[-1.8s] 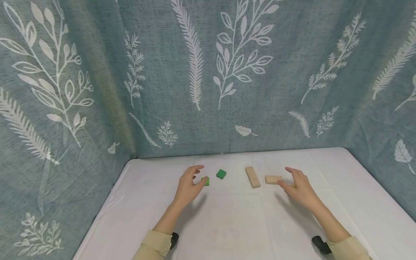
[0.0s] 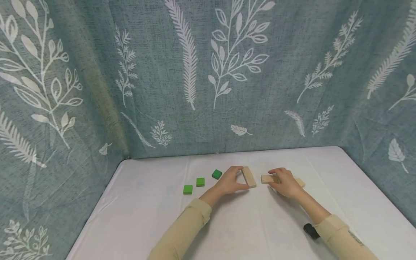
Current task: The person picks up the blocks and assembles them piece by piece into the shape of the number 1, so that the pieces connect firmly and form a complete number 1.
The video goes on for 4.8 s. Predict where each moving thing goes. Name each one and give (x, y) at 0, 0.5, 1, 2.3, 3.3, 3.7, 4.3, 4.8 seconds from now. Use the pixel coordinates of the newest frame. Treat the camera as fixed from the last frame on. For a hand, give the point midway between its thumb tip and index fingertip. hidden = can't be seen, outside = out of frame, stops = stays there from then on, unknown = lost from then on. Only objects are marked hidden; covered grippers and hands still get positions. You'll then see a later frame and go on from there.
long wooden block: (249, 177) (249, 176) (248, 177) (247, 184) (246, 188) (241, 190) (235, 197) (233, 207)
left hand: (237, 176) (239, 175) (238, 175) (233, 179) (231, 187) (227, 191) (221, 198) (219, 208)

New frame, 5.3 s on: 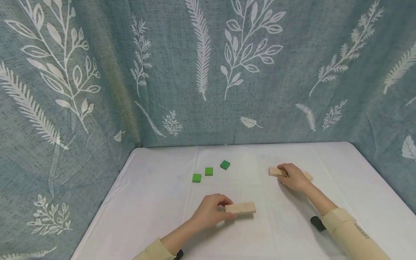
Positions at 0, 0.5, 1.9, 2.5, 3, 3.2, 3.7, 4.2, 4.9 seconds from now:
long wooden block: (240, 208) (243, 222) (245, 242) stops
left hand: (225, 208) (227, 221) (230, 241) (228, 242) (223, 240) stops

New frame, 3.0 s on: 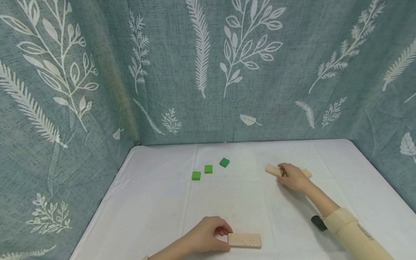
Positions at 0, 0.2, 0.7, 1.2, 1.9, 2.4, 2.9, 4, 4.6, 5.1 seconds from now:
short wooden block: (274, 170) (274, 171) (271, 174) (271, 174) (270, 174) (270, 175) (268, 176) (262, 186) (256, 193) (253, 199)
right hand: (267, 170) (267, 171) (264, 174) (263, 172) (261, 172) (261, 174) (261, 175) (255, 186) (250, 192) (246, 198)

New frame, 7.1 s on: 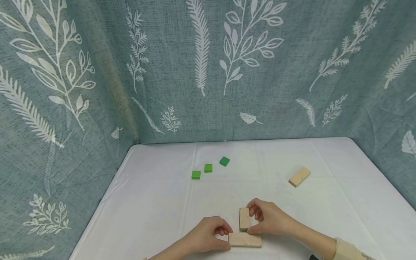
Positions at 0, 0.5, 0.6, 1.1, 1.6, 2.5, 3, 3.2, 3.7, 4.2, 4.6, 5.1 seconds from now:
right hand: (238, 217) (238, 219) (238, 219) (238, 219) (239, 217) (246, 205) (251, 199) (253, 198) (259, 193) (266, 188) (271, 184) (278, 179)

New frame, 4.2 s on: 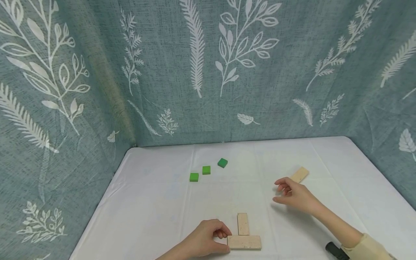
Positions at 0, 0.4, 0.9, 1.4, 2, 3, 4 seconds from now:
right hand: (264, 189) (269, 185) (276, 180) (282, 176) (288, 174) (289, 176) (285, 177)

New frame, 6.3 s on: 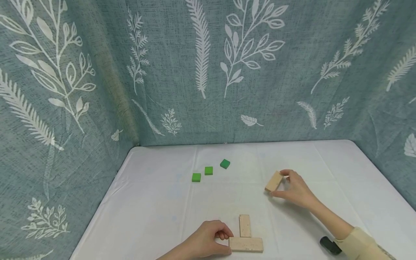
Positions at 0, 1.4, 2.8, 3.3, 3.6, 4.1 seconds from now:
long wooden block: (274, 182) (255, 189) (245, 199) (244, 200) (244, 200) hidden
right hand: (266, 181) (247, 188) (237, 198) stops

